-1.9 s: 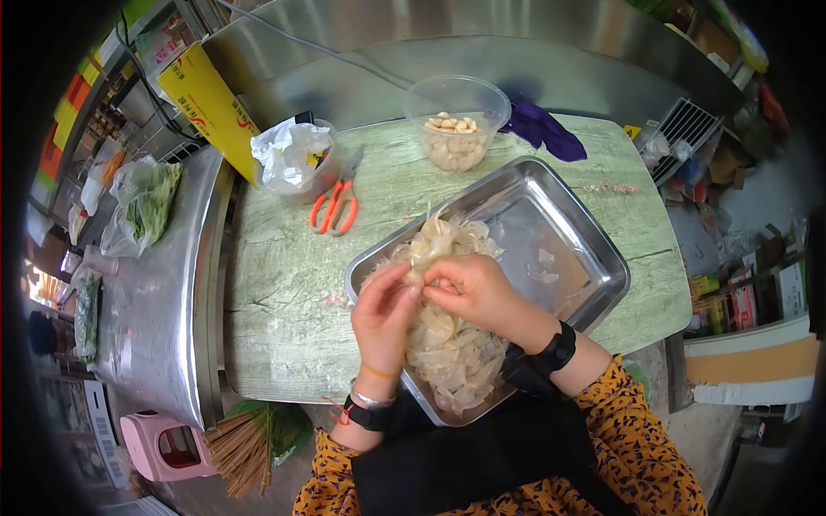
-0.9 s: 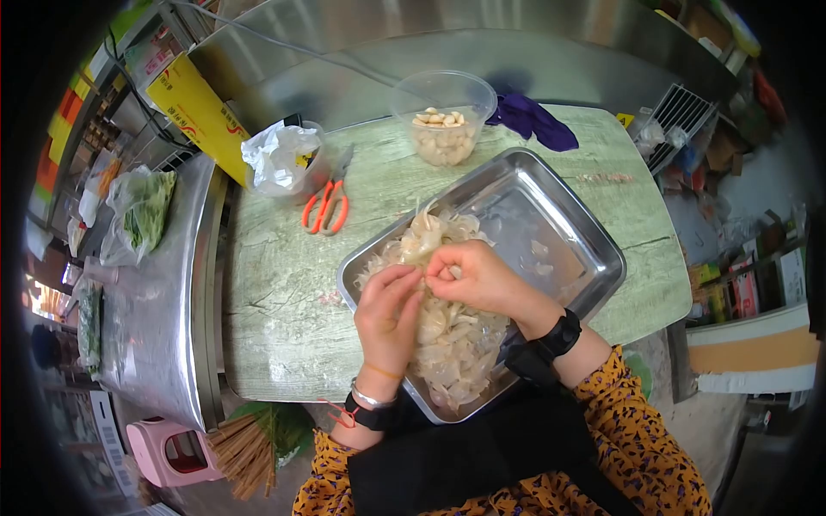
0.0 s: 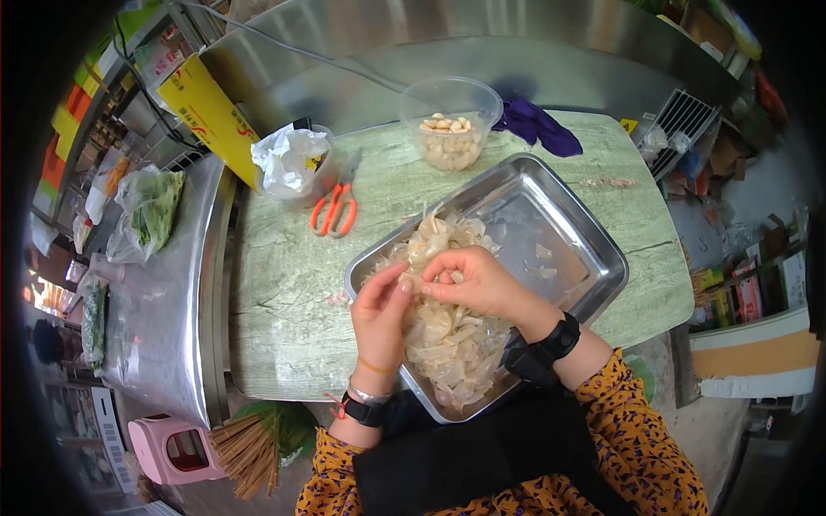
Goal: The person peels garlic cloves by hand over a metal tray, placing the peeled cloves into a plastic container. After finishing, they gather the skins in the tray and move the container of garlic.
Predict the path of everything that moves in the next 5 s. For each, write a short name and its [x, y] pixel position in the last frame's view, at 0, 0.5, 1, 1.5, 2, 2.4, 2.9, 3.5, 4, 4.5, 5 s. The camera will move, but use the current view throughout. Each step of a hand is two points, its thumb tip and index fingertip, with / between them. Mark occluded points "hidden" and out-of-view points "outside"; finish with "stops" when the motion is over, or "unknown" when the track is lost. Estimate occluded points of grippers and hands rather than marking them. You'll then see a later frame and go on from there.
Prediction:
left hand: [408, 285]/[402, 264] [405, 282]/[400, 274] [411, 287]/[415, 276] [419, 296]/[411, 280] [422, 296]/[416, 280] [406, 288]/[402, 276] [413, 292]/[415, 279] [414, 293]/[410, 275] [416, 294]/[404, 281] [415, 292]/[406, 278] [419, 296]/[416, 281]
right hand: [425, 293]/[426, 285] [428, 286]/[428, 281] [428, 293]/[432, 286] [430, 290]/[426, 281] [436, 293]/[432, 285] [426, 280]/[428, 280] [430, 289]/[432, 288] [431, 284]/[433, 280] [435, 279]/[434, 278] [422, 296]/[423, 281] [433, 266]/[442, 265]

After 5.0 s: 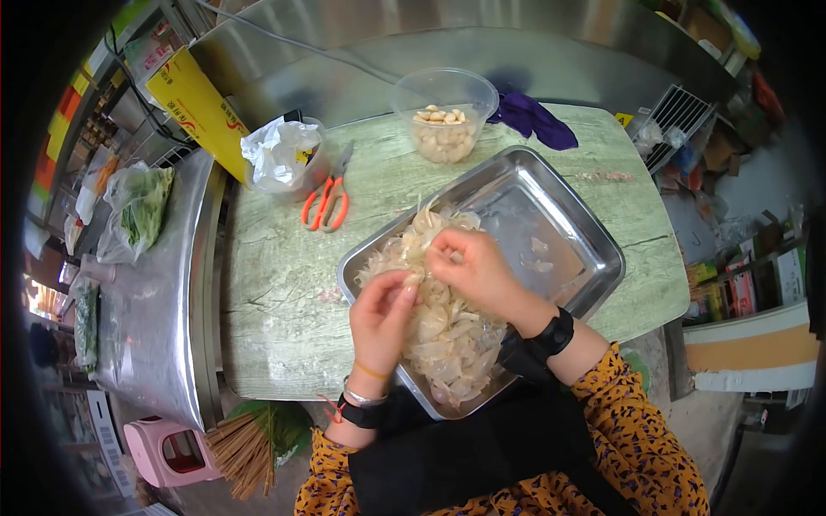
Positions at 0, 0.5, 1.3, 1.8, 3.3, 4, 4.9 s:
peeled garlic clove: [456, 257] [457, 267] [450, 267] hidden hidden [468, 243] [468, 253]
left hand: [414, 291]/[411, 276] [403, 287]/[402, 266] [418, 288]/[415, 269] [403, 289]/[395, 279] [399, 279]/[397, 262] [397, 277]/[394, 269] [395, 270]/[394, 265]
right hand: [428, 261]/[437, 259] [423, 277]/[418, 274] [423, 283]/[428, 277] [424, 275]/[423, 282] [423, 265]/[416, 261] [460, 217]/[451, 216] [451, 228]/[441, 232]

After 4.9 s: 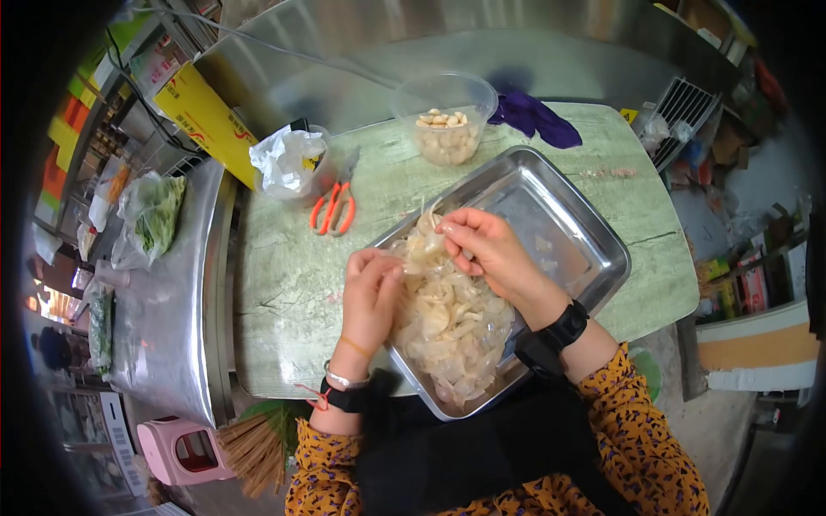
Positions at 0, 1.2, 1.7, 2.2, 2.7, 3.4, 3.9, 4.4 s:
clump of garlic skins: [410, 286] [419, 296] [404, 280] [397, 269] [402, 287] hidden hidden hidden
partial garlic bulb: [423, 240] [423, 240] [423, 240] [423, 240] [423, 240] [420, 254] [408, 252] [410, 280]
left hand: [398, 271]/[397, 267] [438, 321]/[436, 291] [385, 285]/[386, 267] [384, 264]/[378, 244] [393, 282]/[390, 262] [414, 291]/[416, 284] [395, 280]/[383, 262] [400, 288]/[393, 286]
right hand: [450, 229]/[441, 233] [441, 239]/[441, 236] [433, 252]/[434, 246] [430, 252]/[432, 245] [519, 177]/[505, 184] [437, 256]/[449, 241] [427, 266]/[425, 236] [422, 295]/[415, 270]

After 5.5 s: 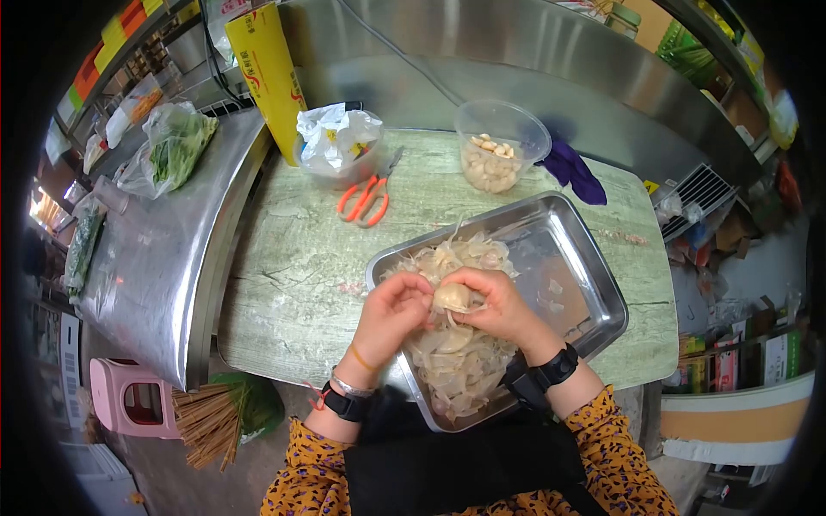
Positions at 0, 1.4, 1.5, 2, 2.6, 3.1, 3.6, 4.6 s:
pale garlic clove: hidden [450, 289] [452, 291] [448, 295] [438, 277] [447, 290] [429, 283] [442, 289]
left hand: [424, 296]/[433, 292] [450, 305]/[452, 275] [452, 307]/[456, 277] [447, 303]/[447, 283] [434, 290]/[429, 272] [440, 301]/[444, 291] [434, 293]/[421, 273] [439, 296]/[438, 277]
right hand: [450, 316]/[443, 292] [454, 297]/[452, 288] [456, 298]/[454, 291] [459, 296]/[461, 295] [461, 283]/[456, 276] [455, 301]/[454, 298] [471, 286]/[472, 286] [456, 296]/[455, 309]

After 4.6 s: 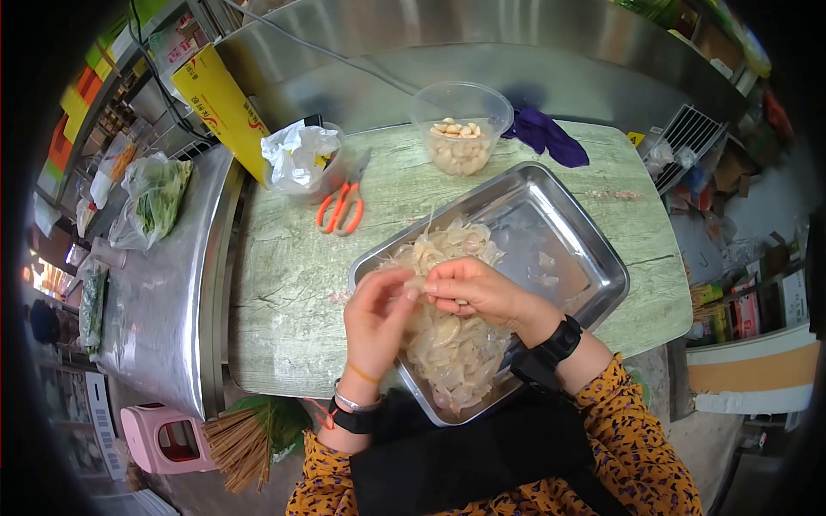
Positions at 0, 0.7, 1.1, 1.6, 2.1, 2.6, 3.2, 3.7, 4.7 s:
partial garlic bulb: hidden hidden hidden hidden hidden hidden [411, 270] [418, 270] [431, 283]
pale garlic clove: [416, 285] [425, 287] [450, 276] [481, 262] [494, 240] hidden hidden hidden hidden
left hand: [414, 293]/[409, 273] [416, 291]/[424, 285] [380, 273]/[391, 269] [403, 294]/[399, 277] [413, 304]/[409, 293] [424, 306]/[417, 297] [395, 277]/[391, 262] [425, 288]/[404, 261] [413, 297]/[418, 288]
right hand: [430, 289]/[433, 302] [432, 299]/[434, 296] [441, 264]/[441, 253] [467, 233]/[457, 245] [490, 208]/[474, 218] [493, 77]/[481, 82] [428, 289]/[422, 263] [433, 290]/[429, 266] [438, 296]/[427, 278]

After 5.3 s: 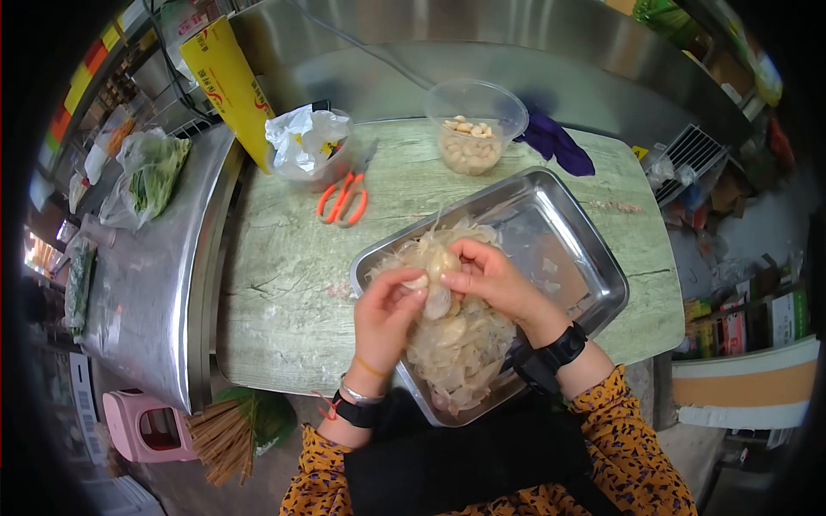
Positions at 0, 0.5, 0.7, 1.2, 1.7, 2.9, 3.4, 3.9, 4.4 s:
partial garlic bulb: [441, 266] [439, 276] [438, 277] [430, 278] [441, 263] [429, 277] [440, 276] [433, 282] [423, 297]
left hand: [420, 297]/[418, 276] [434, 291]/[422, 276] [428, 287]/[423, 278] [406, 281]/[416, 278] [411, 271]/[419, 275] [439, 298]/[428, 281] [442, 297]/[436, 282] [436, 298]/[439, 289] [439, 308]/[440, 296]
right hand: [443, 275]/[441, 270] [441, 296]/[440, 272] [438, 299]/[437, 274] [430, 301]/[431, 278] [438, 282]/[437, 261] [438, 283]/[428, 267] [447, 263]/[428, 273] [446, 265]/[433, 275] [477, 230]/[462, 255]

